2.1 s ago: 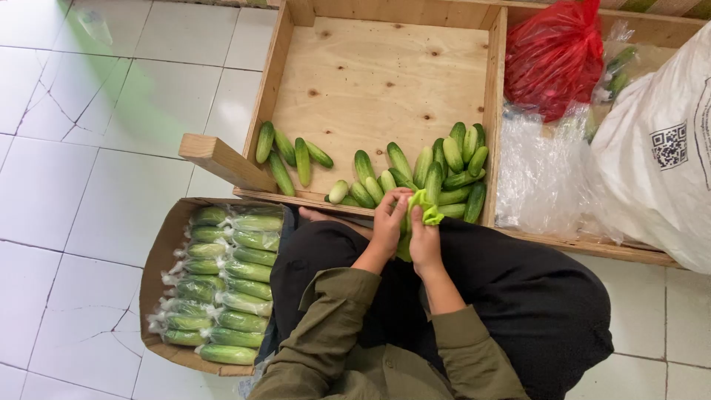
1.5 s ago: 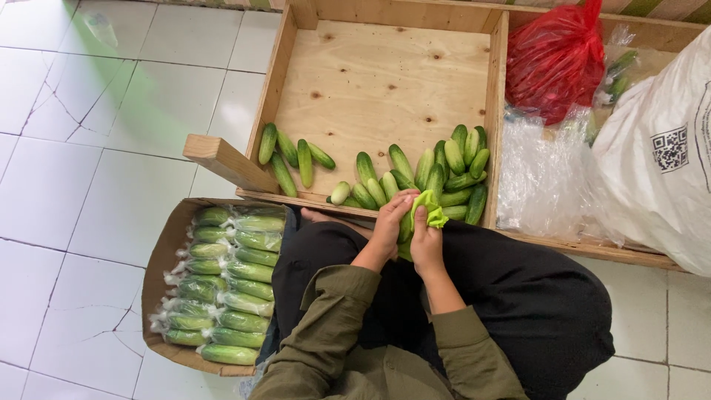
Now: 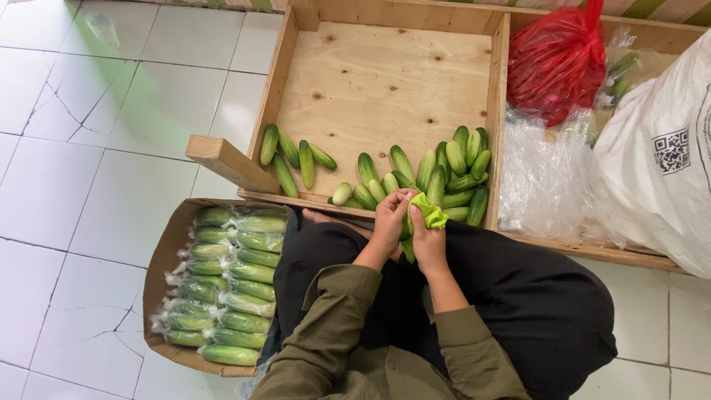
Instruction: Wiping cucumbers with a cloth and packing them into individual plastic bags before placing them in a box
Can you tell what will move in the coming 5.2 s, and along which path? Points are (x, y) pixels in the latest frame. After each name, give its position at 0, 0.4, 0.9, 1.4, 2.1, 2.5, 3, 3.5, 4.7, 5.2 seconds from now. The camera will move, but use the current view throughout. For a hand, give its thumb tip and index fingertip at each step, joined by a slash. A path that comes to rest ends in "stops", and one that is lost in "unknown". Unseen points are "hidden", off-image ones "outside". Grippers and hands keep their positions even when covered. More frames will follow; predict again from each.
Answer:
lime green cloth: (428, 214) (429, 213) (427, 212) (408, 223) (409, 223) (435, 214) (417, 221) (428, 214) (421, 216) (415, 217)
green cucumber: (408, 221) (409, 222) (407, 223) (402, 201) (404, 202) (409, 201) (415, 199) hidden hidden (410, 201)
left hand: (411, 193)/(412, 204) (412, 195)/(410, 196) (411, 195)/(414, 197) (403, 188)/(392, 180) (400, 189)/(402, 191) (425, 202)/(429, 205) (410, 190)/(414, 183) (414, 195)/(421, 191) (412, 193)/(414, 194) (404, 191)/(407, 191)
right hand: (410, 206)/(420, 202) (417, 201)/(420, 198) (420, 201)/(420, 200) (392, 217)/(399, 211) (398, 211)/(403, 215) (432, 203)/(435, 205) (405, 213)/(409, 209) (416, 207)/(421, 208) (409, 211)/(416, 209) (405, 208)/(408, 208)

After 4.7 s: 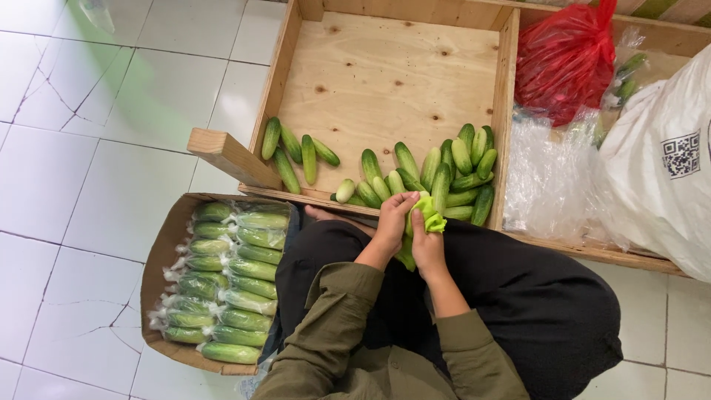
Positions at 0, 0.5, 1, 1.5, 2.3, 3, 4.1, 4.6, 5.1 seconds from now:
lime green cloth: (427, 217) (420, 218) (429, 213) (431, 211) (428, 198) (413, 218) stops
green cucumber: hidden (414, 200) hidden hidden (424, 219) (499, 271) (517, 266) (548, 272) (462, 279)
clear plastic bag: hidden hidden hidden hidden hidden hidden (552, 178) (496, 247) (431, 264)
left hand: (416, 193)/(418, 194) (408, 190)/(411, 191) (411, 188)/(419, 192) (415, 191)/(418, 197) (415, 201)/(425, 196) (519, 205)/(520, 194) (525, 218)/(521, 211) (459, 293)/(456, 289) (437, 271)/(415, 235)
right hand: (414, 212)/(420, 209) (410, 209)/(412, 208) (420, 205)/(421, 206) (422, 201)/(423, 201) (431, 221)/(438, 211) (500, 279)/(494, 262) (518, 274)/(509, 257) (514, 268)/(530, 264) (436, 277)/(454, 270)

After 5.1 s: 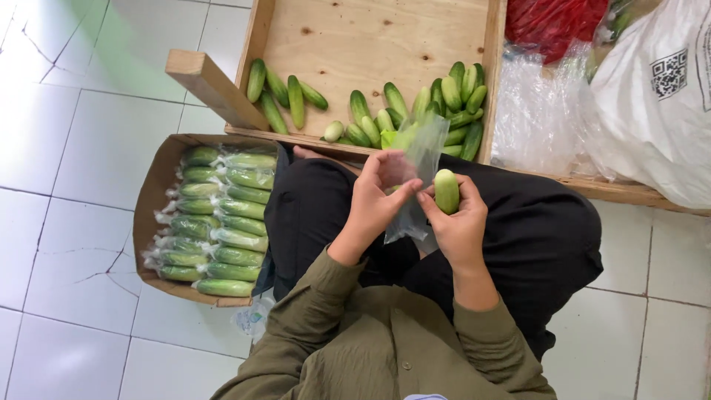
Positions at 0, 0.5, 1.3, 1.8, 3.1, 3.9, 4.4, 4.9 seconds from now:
green cucumber: (447, 191) (455, 186) (438, 171) (394, 189) (386, 134) (366, 142) (379, 146) (394, 155)
clear plastic bag: (416, 178) (396, 201) (393, 198) (394, 226) (383, 78) (366, 103) (393, 111) (416, 116)
left hand: (421, 183)/(400, 149) (378, 177)/(394, 175) (390, 191)/(390, 180) (408, 214)/(408, 194) (391, 115)/(385, 103) (378, 120)/(382, 102) (399, 135)/(407, 118) (411, 154)/(420, 136)
right hand: (421, 191)/(438, 183) (425, 185)/(439, 175) (447, 182)/(449, 161) (395, 194)/(395, 166) (410, 146)/(430, 110) (402, 164)/(406, 157) (414, 125)/(417, 108) (442, 85)/(445, 83)

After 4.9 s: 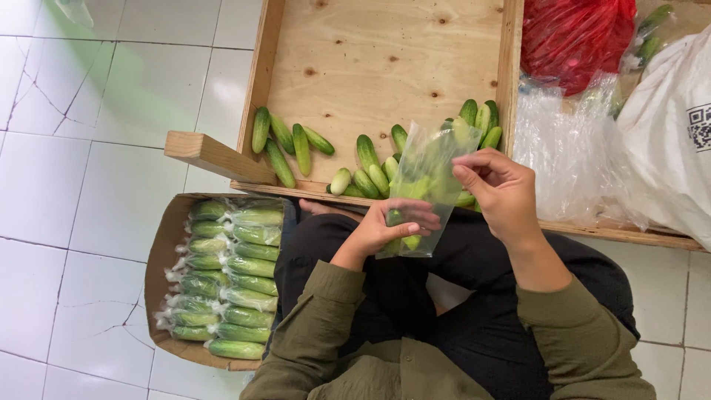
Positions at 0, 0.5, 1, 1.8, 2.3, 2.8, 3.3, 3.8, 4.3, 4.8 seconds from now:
green cucumber: (402, 228) (385, 222) (375, 213) (387, 222) (392, 216) (386, 204) (394, 213) (391, 239) (399, 267) (405, 285)
clear plastic bag: (424, 191) (396, 182) (371, 170) (377, 167) (369, 164) (373, 170) (374, 170) (371, 189) (412, 211) (439, 220)
left hand: (420, 229)/(430, 206) (403, 205)/(408, 179) (381, 189)/(387, 164) (386, 184)/(397, 166) (381, 187)/(387, 162) (385, 196)/(386, 162) (406, 194)/(398, 187) (399, 200)/(396, 188) (434, 226)/(435, 216) (448, 252)/(436, 271)
right hand: (452, 164)/(455, 161) (434, 181)/(436, 164) (403, 210)/(406, 207) (386, 219)/(387, 200) (374, 222)/(387, 192) (386, 217)/(386, 199) (389, 227)/(400, 204) (404, 245)/(405, 238) (419, 247)/(438, 203) (414, 222)/(424, 198)

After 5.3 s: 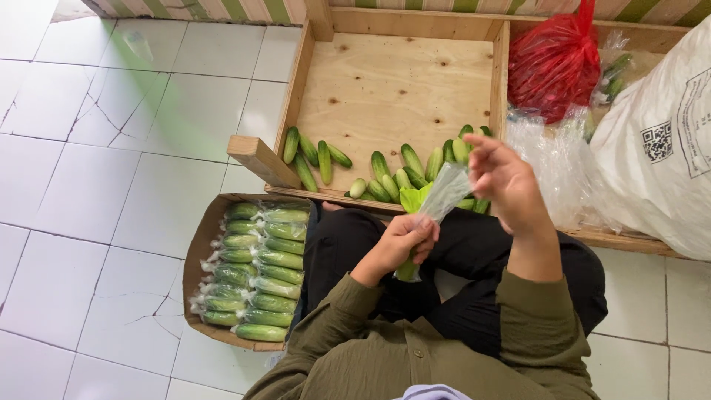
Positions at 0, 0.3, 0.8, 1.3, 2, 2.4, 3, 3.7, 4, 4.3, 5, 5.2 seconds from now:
green cucumber: (408, 263) (404, 270) (397, 278) (420, 269) (457, 255) (458, 207) (438, 220) (415, 234) (409, 237) (409, 236) (411, 230) (406, 230)
clear plastic bag: (433, 211) (441, 223) (432, 248) (432, 248) (465, 238) (458, 200) (420, 182) (419, 222) (414, 226) (413, 230) (412, 219) (408, 221)
left hand: (428, 220)/(435, 239) (436, 230)/(430, 253) (433, 262)/(428, 268) (439, 262)/(431, 249) (479, 234)/(468, 220) (466, 167)/(447, 173) (427, 181)/(416, 182) (433, 217)/(425, 200) (428, 220)/(421, 206) (425, 224)/(421, 213) (418, 214)/(418, 207) (414, 201)/(414, 195)
right hand: (474, 182)/(470, 142) (433, 244)/(422, 211) (472, 240)/(474, 237) (452, 247)/(450, 247) (481, 196)/(483, 192) (421, 183)/(422, 174) (416, 202)/(428, 191) (433, 205)/(438, 204) (428, 209)/(433, 208) (426, 214)/(434, 210) (415, 217)/(422, 216) (413, 213)/(416, 211)

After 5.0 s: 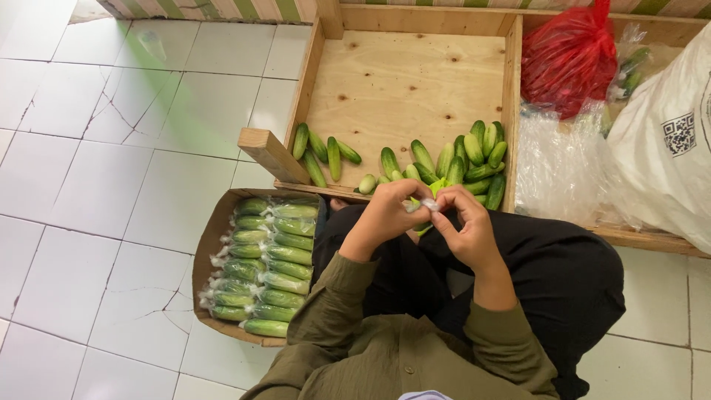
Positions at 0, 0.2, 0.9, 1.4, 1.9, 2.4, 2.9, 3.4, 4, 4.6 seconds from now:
green cucumber: (423, 223) (419, 224) (417, 243) (413, 253) (424, 243) (432, 256) (383, 234) (301, 261) (241, 261) (245, 259)
clear plastic bag: (424, 212) (421, 214) (418, 231) (425, 226) (426, 236) (435, 246) (380, 227) (296, 258) (237, 260) (241, 258)
left hand: (431, 208)/(430, 200) (426, 195)/(427, 189) (429, 199)/(431, 215) (434, 208)/(430, 228) (426, 218)/(436, 227) (441, 221)/(457, 241) (352, 206)/(378, 203) (265, 254)/(279, 259) (248, 277)/(241, 274) (253, 275)/(245, 273)
right hand: (428, 210)/(435, 210) (426, 205)/(430, 203) (430, 202)/(429, 196) (434, 211)/(431, 204) (439, 212)/(440, 210) (460, 205)/(461, 207) (404, 213)/(373, 212) (309, 263)/(307, 247) (256, 265)/(245, 253) (261, 263)/(250, 253)

